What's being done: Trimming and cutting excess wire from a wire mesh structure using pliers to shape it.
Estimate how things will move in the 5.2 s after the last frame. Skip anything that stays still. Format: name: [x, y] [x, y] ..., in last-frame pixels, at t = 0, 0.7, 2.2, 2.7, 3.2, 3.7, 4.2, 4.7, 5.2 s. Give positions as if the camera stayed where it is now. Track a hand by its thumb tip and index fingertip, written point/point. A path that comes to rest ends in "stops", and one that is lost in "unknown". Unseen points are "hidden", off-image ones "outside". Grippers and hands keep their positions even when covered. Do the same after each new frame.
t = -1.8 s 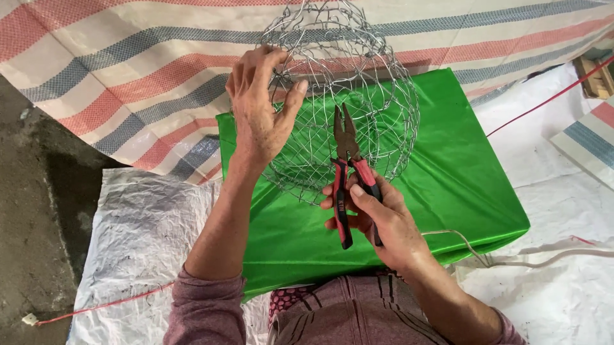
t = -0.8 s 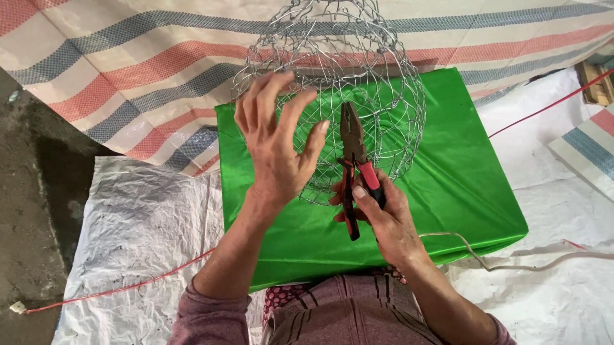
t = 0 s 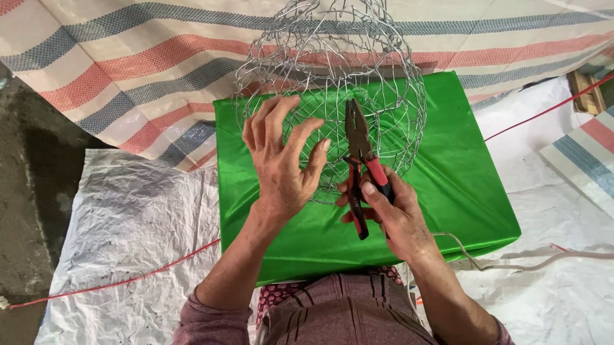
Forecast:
left hand: [329, 138]/[322, 124] [346, 163]/[341, 149] [364, 196]/[384, 203] [360, 194]/[401, 202] [350, 187]/[394, 203] [359, 191]/[389, 211] [368, 200]/[390, 209] [376, 229]/[409, 214] [373, 225]/[396, 215]
right hand: [366, 188]/[355, 168] [398, 169]/[359, 184] [372, 174]/[344, 199] [402, 187]/[347, 187] [394, 178]/[407, 216] [388, 191]/[341, 204] [389, 191]/[350, 196] [388, 190]/[339, 201] [379, 187]/[347, 184]

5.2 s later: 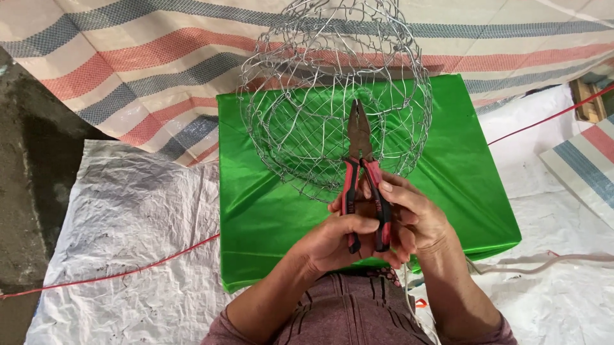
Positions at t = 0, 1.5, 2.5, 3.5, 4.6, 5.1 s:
red and black pliers: [362, 161] [359, 155] [356, 153] [359, 164] [389, 169] [467, 118]
left hand: [377, 224]/[399, 214] [376, 200]/[375, 203] [316, 169]/[387, 191] [371, 207]/[375, 207] [385, 215]/[392, 234] [279, 106]/[274, 96]
right hand: [383, 185]/[351, 181] [380, 181]/[350, 171] [387, 188]/[374, 188] [381, 193]/[372, 183] [406, 201]/[366, 194] [439, 143]/[443, 130]

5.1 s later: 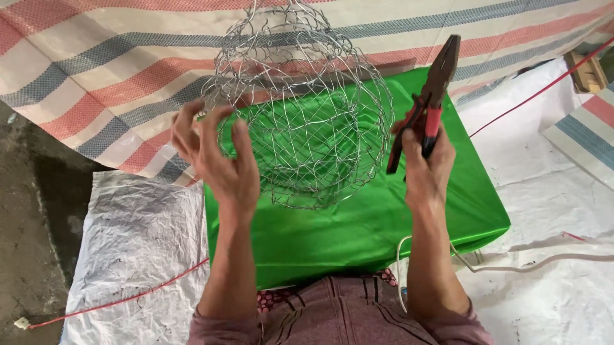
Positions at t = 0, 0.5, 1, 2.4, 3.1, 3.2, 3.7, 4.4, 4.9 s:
red and black pliers: [429, 103] [412, 75] [423, 64] [387, 166] [332, 205] [330, 203] [325, 202] [324, 197] [318, 181]
wire mesh basket: [298, 104] [296, 107] [282, 90] [293, 101] stops
left hand: [236, 119]/[232, 110] [249, 98]/[247, 119] [209, 69]/[215, 96] [249, 156]/[259, 149] [314, 241]/[324, 252] [314, 236]/[324, 251] [308, 232]/[324, 250] [323, 231]/[339, 243] [312, 205]/[339, 213]
right hand: [406, 131]/[408, 117] [398, 100]/[401, 85] [407, 89]/[404, 70] [378, 187]/[384, 175] [344, 234]/[338, 213] [341, 229]/[334, 213] [340, 228]/[330, 209] [335, 222]/[318, 204] [330, 199]/[324, 192]

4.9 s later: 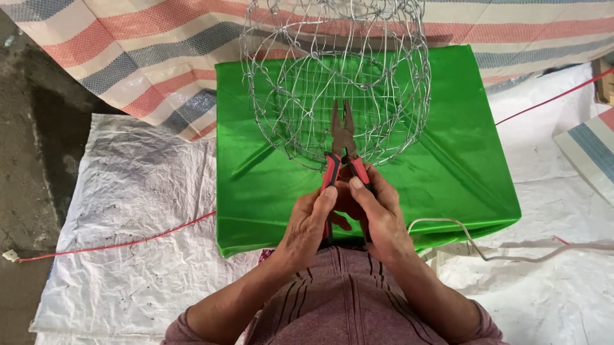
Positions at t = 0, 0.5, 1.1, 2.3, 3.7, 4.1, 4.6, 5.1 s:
left hand: [337, 182]/[360, 194] [338, 183]/[359, 193] [344, 184]/[360, 201] [330, 181]/[331, 207] [311, 175]/[352, 177] [333, 187]/[363, 200] [327, 193]/[351, 182] [326, 188]/[352, 177]
right hand: [353, 178]/[345, 171] [357, 173]/[343, 174] [357, 171]/[346, 189] [350, 171]/[321, 180] [329, 174]/[332, 176] [338, 178]/[316, 181] [323, 169]/[316, 174] [327, 164]/[320, 177]

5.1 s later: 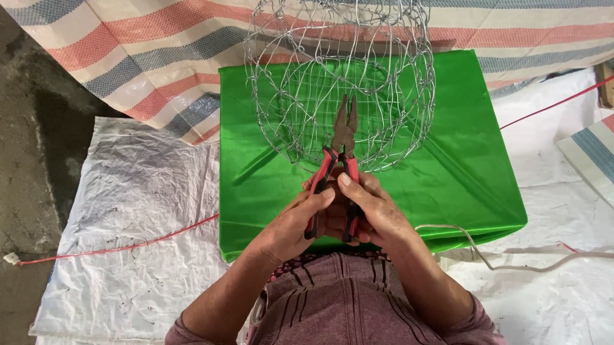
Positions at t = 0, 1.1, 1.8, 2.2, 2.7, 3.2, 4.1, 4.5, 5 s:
red and black pliers: [342, 155] [338, 151] [341, 175] [339, 177] [339, 177] [339, 178] [339, 178] [340, 180] [354, 183]
left hand: [330, 192]/[355, 181] [329, 165]/[352, 198] [358, 206]/[353, 215] [353, 203]/[345, 212] [360, 210]/[362, 224] [340, 217]/[355, 206] [311, 193]/[349, 204] [349, 210]/[343, 219] [352, 227]/[367, 218]
right hand: [331, 168]/[323, 181] [328, 162]/[319, 173] [342, 199]/[315, 197] [337, 202]/[312, 200] [325, 212]/[312, 176] [338, 199]/[316, 197] [337, 198]/[319, 197] [331, 197]/[314, 187] [361, 206]/[334, 200]

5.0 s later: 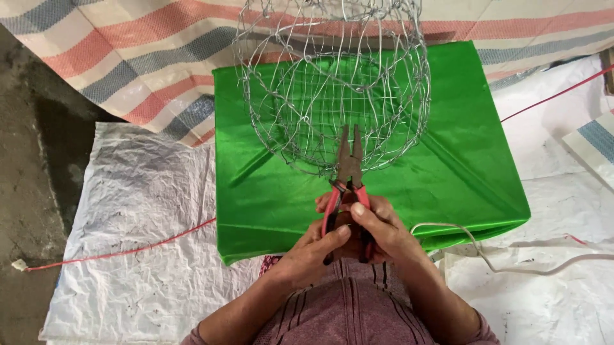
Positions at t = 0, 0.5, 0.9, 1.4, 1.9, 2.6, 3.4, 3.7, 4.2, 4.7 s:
red and black pliers: [348, 185] [392, 176] [430, 156] [452, 157] [455, 146] [450, 141] [381, 164] [352, 168] [340, 165] [332, 151]
wire mesh basket: [332, 66] [332, 66] [332, 66] [332, 66] [343, 70] [331, 55] [322, 51] [329, 50] stops
left hand: [347, 231]/[363, 220] [382, 221]/[384, 223] [338, 176]/[345, 176] [341, 118]/[334, 119] [353, 114]/[347, 126] [316, 87]/[315, 97] [284, 87]/[269, 67] [325, 203]/[334, 206] [326, 194]/[339, 184] [310, 171]/[333, 165]
right hand: [355, 209]/[327, 204] [388, 204]/[385, 215] [424, 173]/[405, 168] [443, 168]/[425, 169] [444, 151]/[426, 151] [429, 153]/[418, 140] [369, 171]/[353, 173] [346, 186]/[334, 183] [334, 193]/[320, 175] [334, 168]/[322, 176]

